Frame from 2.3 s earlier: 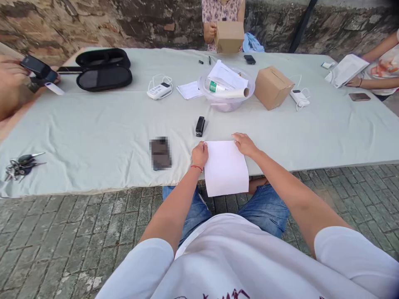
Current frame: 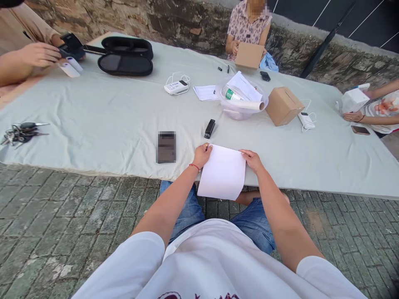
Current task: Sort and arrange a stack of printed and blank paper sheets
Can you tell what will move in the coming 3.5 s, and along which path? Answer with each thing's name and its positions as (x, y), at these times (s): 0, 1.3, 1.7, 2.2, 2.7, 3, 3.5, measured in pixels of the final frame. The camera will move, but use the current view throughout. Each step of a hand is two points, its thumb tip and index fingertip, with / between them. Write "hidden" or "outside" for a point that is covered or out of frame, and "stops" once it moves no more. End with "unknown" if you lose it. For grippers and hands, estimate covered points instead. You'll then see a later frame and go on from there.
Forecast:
left hand: (212, 146)/(208, 152) (213, 146)/(208, 151) (213, 147)/(211, 151) (211, 147)/(210, 144) (212, 147)/(213, 142) (212, 147)/(213, 145) (210, 147)/(212, 146)

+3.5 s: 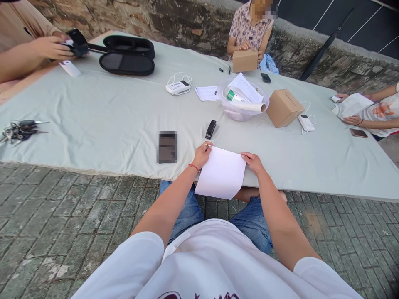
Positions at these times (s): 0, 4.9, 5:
left hand: (211, 147)/(213, 146) (205, 152)/(202, 156) (205, 152)/(202, 156)
right hand: (243, 156)/(239, 155) (234, 194)/(231, 186) (229, 191)/(226, 184)

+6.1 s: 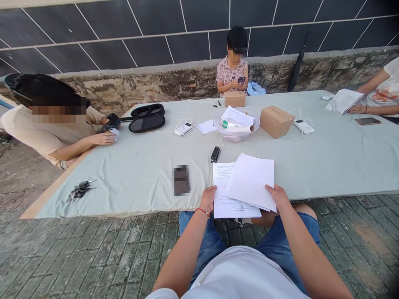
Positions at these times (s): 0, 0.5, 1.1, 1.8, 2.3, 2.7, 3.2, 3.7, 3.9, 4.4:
stack of white paper sheets: (241, 187) (243, 192) (246, 191) (247, 192) (245, 192) (246, 193) (227, 186) (247, 192) stops
left hand: (219, 186)/(219, 188) (223, 185)/(220, 187) (219, 186)/(219, 189) (225, 188)/(221, 187) (228, 189)/(221, 185) (222, 194)/(217, 187) (203, 190)/(201, 181) (229, 192)/(225, 187) (229, 193)/(226, 187) (224, 188)/(225, 187)
right hand: (264, 185)/(265, 185) (259, 192)/(258, 190) (278, 192)/(277, 188) (270, 190)/(270, 189) (269, 190)/(269, 190) (281, 191)/(282, 190) (275, 192)/(274, 190) (269, 190)/(268, 190) stops

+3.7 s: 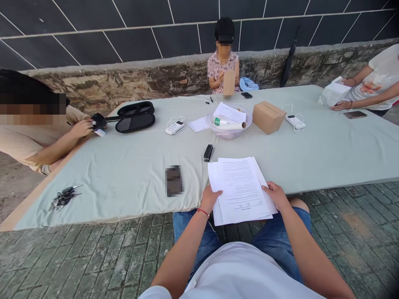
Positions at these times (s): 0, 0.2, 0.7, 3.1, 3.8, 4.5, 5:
stack of white paper sheets: (241, 190) (240, 190) (243, 189) (228, 178) (224, 171) stops
printed sheets with stamps and blank backs: hidden hidden hidden (307, 176) (231, 187) (239, 211) (233, 217)
left hand: (224, 191)/(220, 186) (224, 191)/(220, 186) (218, 186)/(219, 186) (215, 186)/(215, 181) (191, 179)/(194, 168) (217, 185)/(216, 188) (230, 193)/(230, 197)
right hand: (263, 186)/(262, 187) (262, 185)/(262, 187) (264, 185)/(263, 188) (311, 200)/(311, 193) (244, 194)/(236, 225) unknown

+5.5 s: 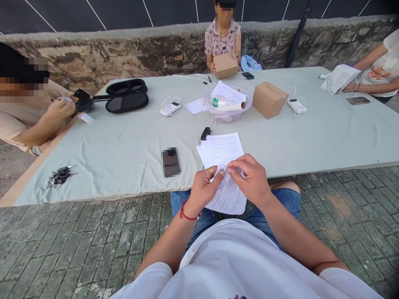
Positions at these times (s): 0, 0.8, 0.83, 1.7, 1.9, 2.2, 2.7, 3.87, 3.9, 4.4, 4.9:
left hand: (225, 171)/(224, 180) (224, 172)/(221, 183) (224, 172)/(222, 182) (224, 170)/(226, 176) (222, 171)/(226, 177) (223, 170)/(221, 181) (224, 174)/(221, 159) (220, 180)/(225, 157) stops
right hand: (229, 169)/(226, 168) (230, 169)/(226, 170) (230, 169)/(227, 170) (230, 168)/(226, 170) (228, 168)/(225, 170) (228, 168)/(225, 167) (229, 171)/(226, 172) (226, 174)/(229, 181) (226, 174)/(229, 181) (228, 173)/(228, 178) (229, 174)/(225, 175)

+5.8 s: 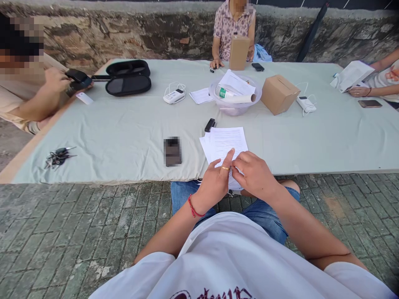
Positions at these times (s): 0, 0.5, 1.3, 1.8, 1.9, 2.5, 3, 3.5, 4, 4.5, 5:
stack of white paper sheets: (224, 145) (224, 145) (224, 145) (224, 145) (224, 145) (224, 145) (224, 145) (224, 145) (224, 145) (223, 163) (228, 162)
printed sheets with stamps and blank backs: (234, 183) (234, 180) (236, 184) (235, 184) (234, 183) (233, 178) (227, 183) (277, 147) (247, 159) (240, 147) (244, 150)
left hand: (226, 172)/(233, 150) (225, 174)/(235, 152) (225, 171)/(231, 149) (224, 171)/(231, 151) (223, 171)/(229, 150) (225, 167)/(225, 154) (231, 165)/(225, 154) (202, 159)/(202, 160) (227, 142)/(227, 146) (217, 153)/(210, 148) (219, 147)/(215, 150)
right hand: (234, 167)/(235, 173) (236, 168)/(235, 175) (233, 167)/(231, 169) (233, 170)/(232, 175) (233, 170)/(232, 175) (244, 160)/(242, 164) (250, 174)/(249, 177) (295, 138)/(292, 140) (231, 157)/(227, 156) (243, 162)/(240, 161) (250, 176)/(247, 174)

